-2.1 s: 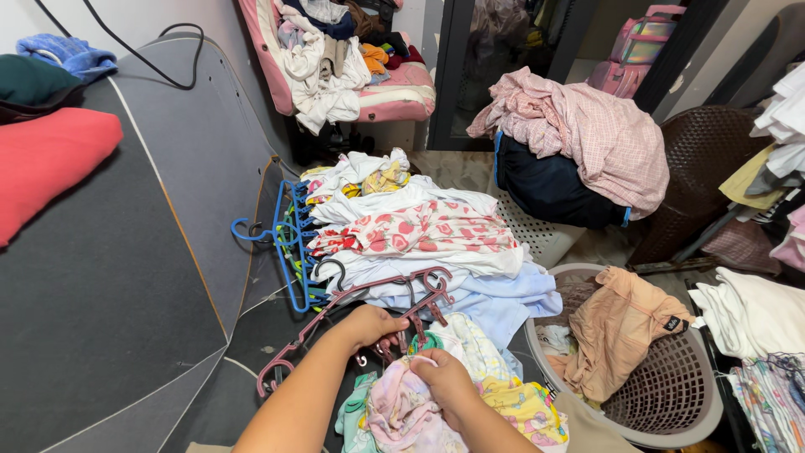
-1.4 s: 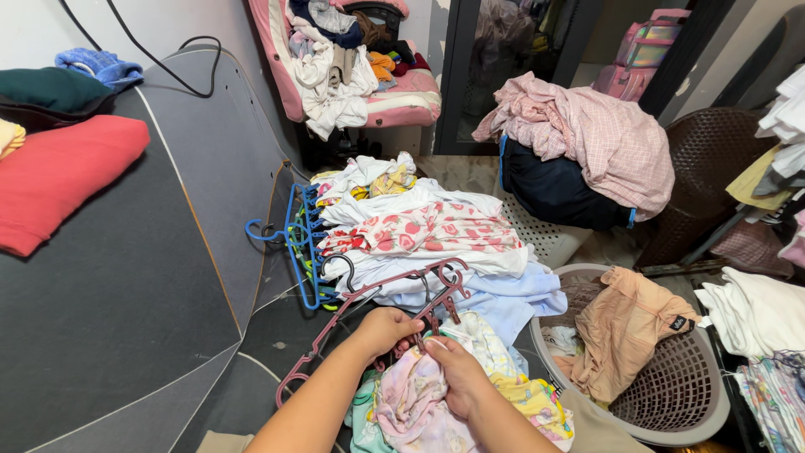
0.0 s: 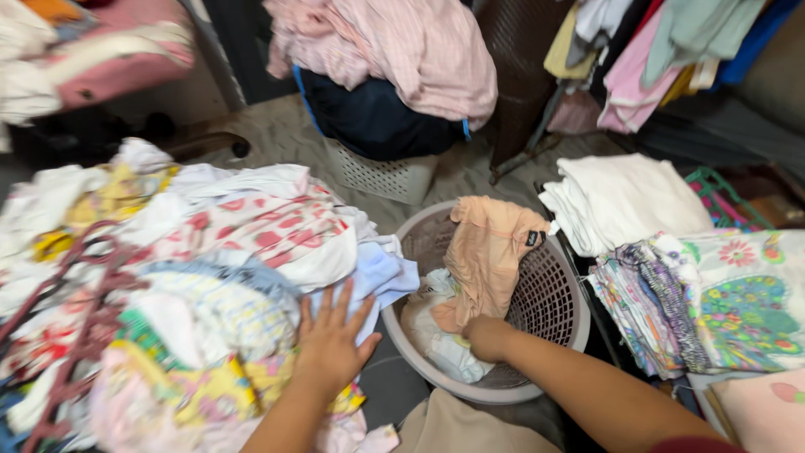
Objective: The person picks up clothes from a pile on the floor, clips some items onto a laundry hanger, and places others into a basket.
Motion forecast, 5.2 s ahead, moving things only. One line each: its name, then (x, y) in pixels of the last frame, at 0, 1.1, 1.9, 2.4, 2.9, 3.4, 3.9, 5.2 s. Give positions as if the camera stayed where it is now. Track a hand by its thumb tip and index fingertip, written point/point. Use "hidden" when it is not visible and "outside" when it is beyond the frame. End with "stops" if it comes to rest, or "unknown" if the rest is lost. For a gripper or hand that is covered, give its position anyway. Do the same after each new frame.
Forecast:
small white garment: (459, 356) (451, 345) (533, 274) (475, 271) stops
mint green patterned garment: hidden hidden hidden hidden hidden (419, 292) hidden (462, 331)
right hand: (474, 341)/(468, 338) (458, 341)/(460, 342) (558, 242)/(551, 236) (448, 306)/(445, 301) (439, 323)/(448, 319) (479, 330)/(485, 326) (417, 325)/(419, 312) (481, 377)/(468, 364)

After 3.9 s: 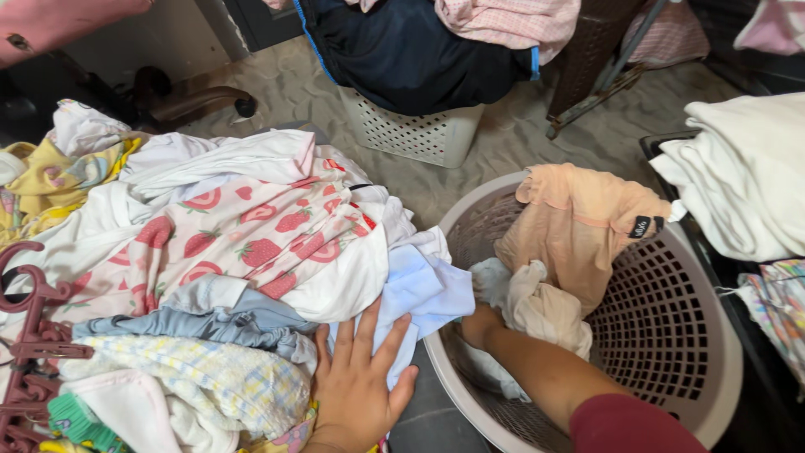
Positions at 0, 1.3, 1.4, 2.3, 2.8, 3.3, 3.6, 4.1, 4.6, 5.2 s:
mint green patterned garment: hidden (536, 392) (537, 385) outside outside outside outside hidden outside outside
pale yellow garment: hidden (513, 322) (512, 321) (486, 414) outside outside outside outside outside outside
left hand: (411, 371)/(404, 317) (410, 374)/(402, 319) (411, 372)/(403, 319) (414, 386)/(399, 327) outside/(392, 427) outside (556, 442)/(538, 424) outside outside outside
right hand: (457, 331)/(459, 313) (545, 414)/(524, 389) (528, 372)/(518, 346) (586, 314)/(586, 301) (621, 318)/(603, 279) (664, 373)/(648, 354) (793, 361)/(769, 311) outside outside/(398, 452) outside

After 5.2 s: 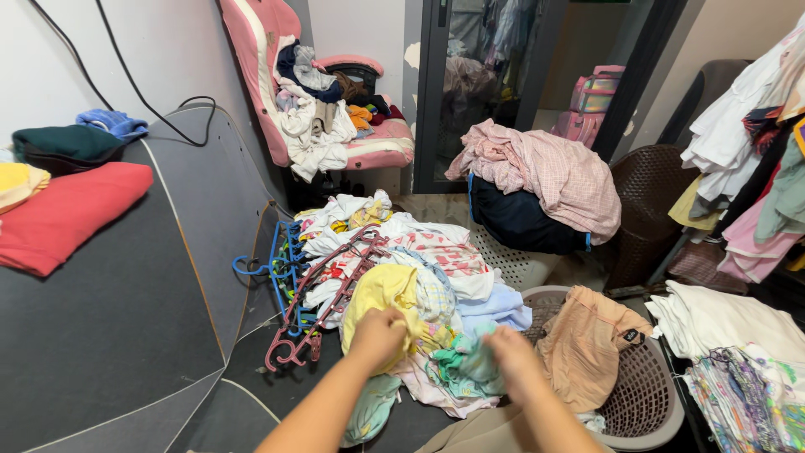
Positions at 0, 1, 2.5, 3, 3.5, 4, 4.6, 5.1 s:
maroon clip hanger: (324, 293) (324, 293) (324, 293) (324, 293) (364, 287) stops
mint green patterned garment: (468, 360) (469, 356) (425, 397) (412, 396) (406, 378) (395, 378) (370, 383) (375, 381)
pale yellow garment: (380, 306) (362, 307) (351, 412) (341, 408) (338, 383) (336, 378) (321, 380) (327, 380)
left hand: (399, 328)/(400, 319) (333, 213)/(381, 226) (382, 368)/(379, 361) (374, 370)/(369, 368) (327, 330)/(312, 355) (343, 326)/(354, 333) (341, 320)/(352, 325) (345, 327)/(352, 335)
right hand: (485, 335)/(487, 339) (479, 300)/(470, 275) (382, 360)/(384, 359) (373, 368)/(368, 363) (362, 352)/(362, 351) (357, 346)/(358, 345) (341, 344)/(337, 337) (350, 339)/(346, 334)

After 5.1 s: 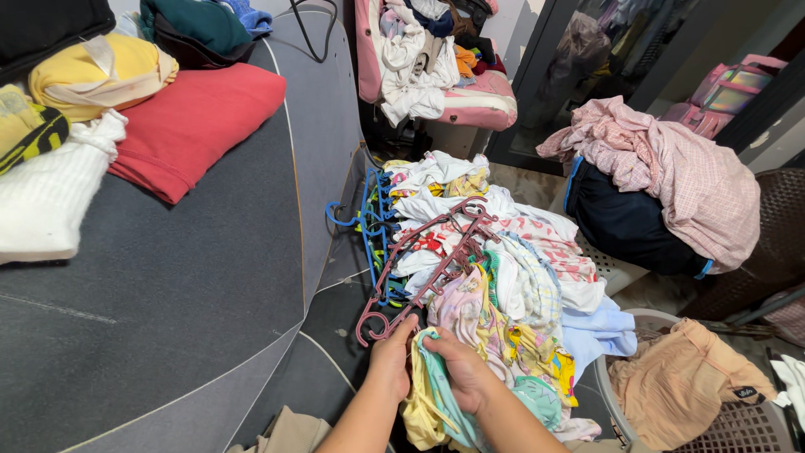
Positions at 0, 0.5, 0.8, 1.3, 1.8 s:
mint green patterned garment: (450, 396) (470, 395) (465, 391) (466, 390) (458, 394)
right hand: (427, 339)/(419, 329) (437, 337)/(434, 338) (439, 333)/(435, 331) (438, 322)/(438, 325) (426, 320)/(427, 323)

